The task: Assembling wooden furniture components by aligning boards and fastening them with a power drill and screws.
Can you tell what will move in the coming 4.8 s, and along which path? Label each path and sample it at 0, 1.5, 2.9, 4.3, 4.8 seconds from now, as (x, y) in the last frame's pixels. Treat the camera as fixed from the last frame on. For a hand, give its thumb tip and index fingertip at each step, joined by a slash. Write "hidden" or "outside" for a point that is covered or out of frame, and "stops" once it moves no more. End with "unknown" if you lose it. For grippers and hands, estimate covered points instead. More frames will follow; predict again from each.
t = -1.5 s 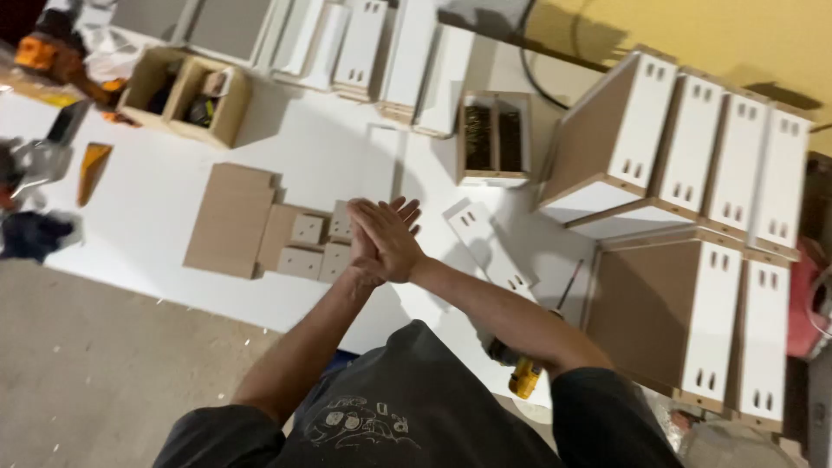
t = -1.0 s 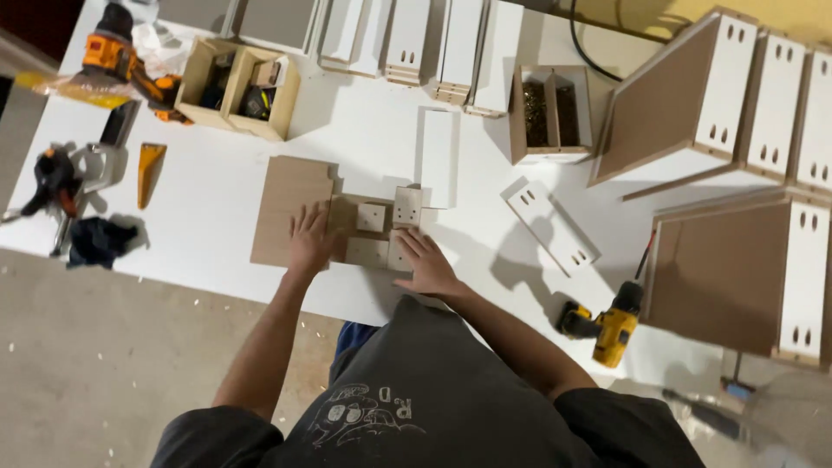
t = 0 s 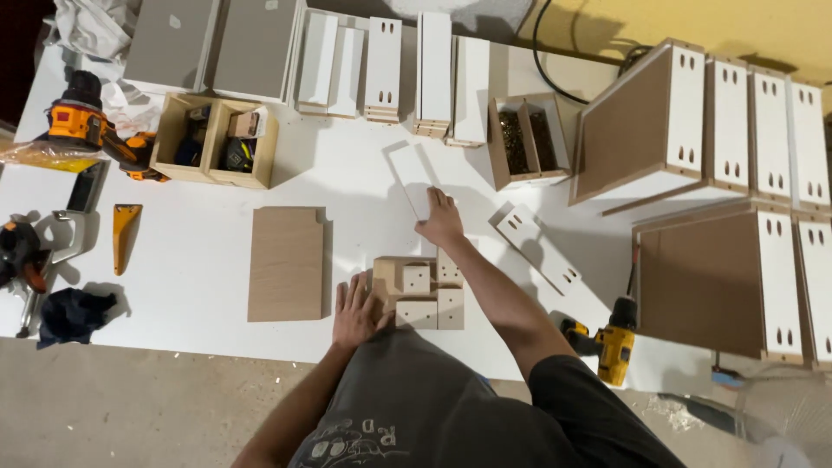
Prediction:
wooden corner jig with blocks: (420, 289) (427, 323) (427, 323) (397, 329) (396, 318)
white grooved side panel: (419, 185) (434, 317) (408, 251) (355, 252) (393, 232)
left hand: (395, 313)/(378, 286) (393, 358)/(410, 298) (408, 305)/(403, 295) (362, 294)/(356, 292) (387, 313)/(368, 282)
right hand: (417, 226)/(429, 190) (480, 346)/(461, 300) (406, 279)/(411, 256) (402, 295)/(408, 296) (420, 255)/(420, 242)

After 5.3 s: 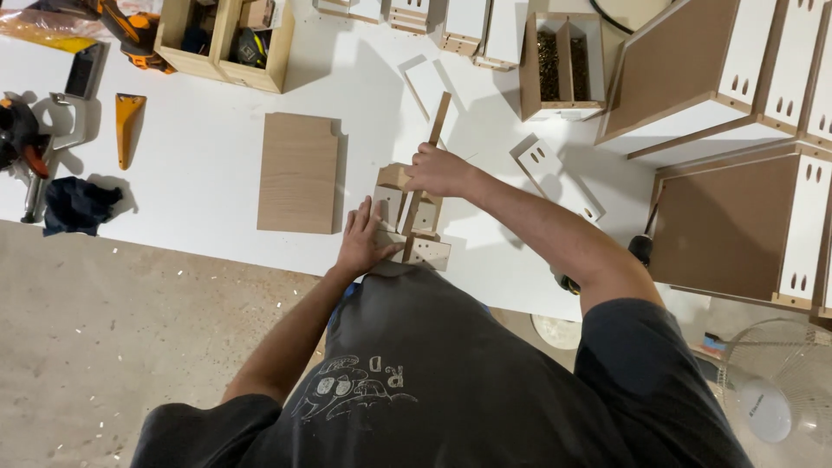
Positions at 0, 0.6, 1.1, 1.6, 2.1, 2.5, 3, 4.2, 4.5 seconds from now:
notched plywood board: (298, 173) (298, 173) (298, 173) (298, 173) (299, 169) (335, 132) (360, 124) (383, 124) (383, 124)
plain white side panel: (430, 97) (430, 97) (430, 97) (438, 107) (444, 108) (444, 108) (443, 103) (457, 110) (488, 167)
left hand: (404, 247)/(380, 200) (406, 250)/(382, 200) (415, 221)/(398, 198) (417, 231)/(397, 197) (339, 193)/(298, 162) (355, 177)/(351, 135) (367, 173)/(370, 138) (400, 231)/(398, 177) (400, 264)/(408, 219)
right hand: (413, 182)/(417, 186) (408, 183)/(420, 185) (408, 181)/(419, 183) (437, 174)/(443, 144) (441, 168)/(463, 139) (444, 155)/(465, 131) (407, 151)/(430, 139) (453, 157)/(473, 129) (478, 210)/(501, 183)

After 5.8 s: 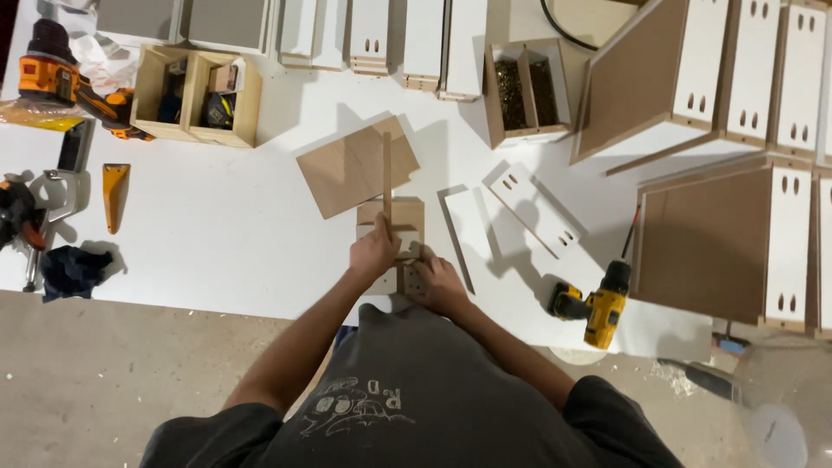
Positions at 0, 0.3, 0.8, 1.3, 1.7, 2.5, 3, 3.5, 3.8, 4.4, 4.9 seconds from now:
white panel with pocket holes: (370, 29) (370, 29) (370, 29) (375, 6) outside (391, 249) (415, 292) (449, 263) (447, 260) (447, 265) (444, 267)
left hand: (397, 239)/(381, 216) (386, 245)/(370, 234) (343, 290)/(335, 289) (332, 293)/(324, 292) (333, 276)/(326, 268) (386, 237)/(395, 249) (367, 268)/(383, 274) (371, 305)/(371, 261) stops
right hand: (408, 297)/(414, 262) (425, 214)/(429, 214) (394, 49)/(397, 53) (347, 46)/(393, 18) (387, 32)/(390, 47) (394, 329)/(399, 323) (451, 302)/(447, 288) (443, 273)/(447, 258) (441, 271)/(443, 257) (418, 274)/(417, 256) (417, 275)/(418, 263)

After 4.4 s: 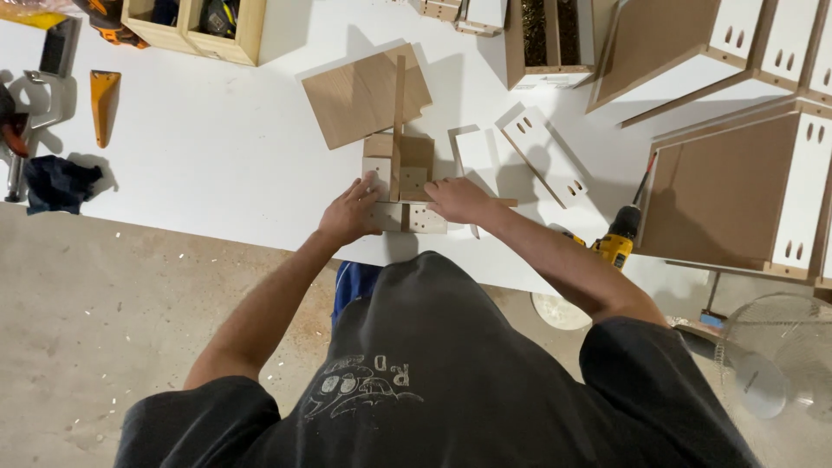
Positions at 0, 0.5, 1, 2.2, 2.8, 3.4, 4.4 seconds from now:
left hand: (378, 235)/(379, 192) (383, 239)/(383, 192) (382, 230)/(376, 205) (397, 202)/(397, 192) (397, 205)/(397, 195) (403, 203)/(404, 193) (475, 274)/(472, 270)
right hand: (428, 206)/(427, 190) (426, 208)/(427, 197) (472, 149)/(473, 145) (530, 59)/(531, 57) (530, 55)/(527, 50) (540, 182)/(542, 177) (513, 269)/(523, 268)

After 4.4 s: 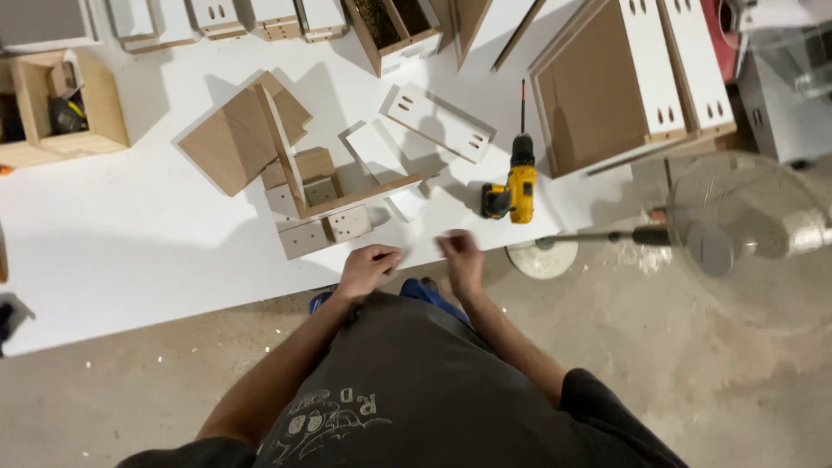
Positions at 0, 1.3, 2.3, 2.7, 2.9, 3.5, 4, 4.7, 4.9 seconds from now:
yellow DeWalt cordless drill: (517, 189) (493, 253) (475, 214) (477, 217) (481, 210) (481, 210) (481, 210) (481, 210) (486, 217)
small screw: hidden (360, 256) (378, 128) (385, 133) stops
left hand: (399, 257)/(398, 254) (355, 266)/(354, 265) (335, 276)/(330, 263) (301, 242)/(296, 207) (301, 235)/(303, 193) (306, 240)/(301, 199) (334, 209)/(306, 193) (335, 215)/(313, 198) (333, 214)/(318, 201)
right hand: (437, 238)/(447, 233) (463, 261)/(476, 264) (454, 218)/(459, 213) (464, 234)/(489, 220) (413, 281)/(417, 273) (309, 243)/(321, 223) (310, 243)/(323, 222) (457, 242)/(495, 239) (467, 228)/(479, 207)

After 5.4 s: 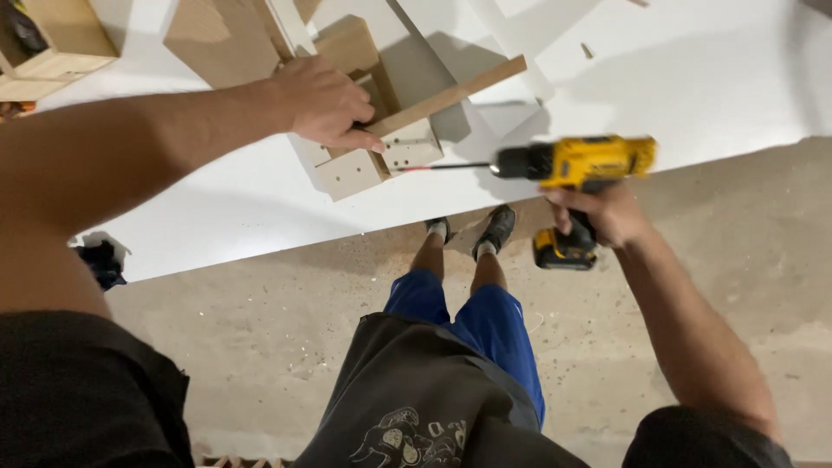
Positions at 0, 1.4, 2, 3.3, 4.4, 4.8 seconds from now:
white grooved side panel: (290, 29) (291, 41) (293, 44) (291, 44) (279, 0) outside
yellow DeWalt cordless drill: (582, 166) (541, 120) (538, 117) (531, 122) (506, 281) (525, 237)
left hand: (379, 154)/(339, 128) (383, 147)/(343, 118) (383, 146)/(354, 114) (384, 146)/(358, 110) (385, 145)/(357, 109) (361, 155)/(353, 123)
right hand: (550, 197)/(550, 198) (507, 150)/(509, 155) (505, 151)/(510, 153) (499, 157)/(505, 160) (487, 273)/(482, 268) (498, 237)/(495, 252)

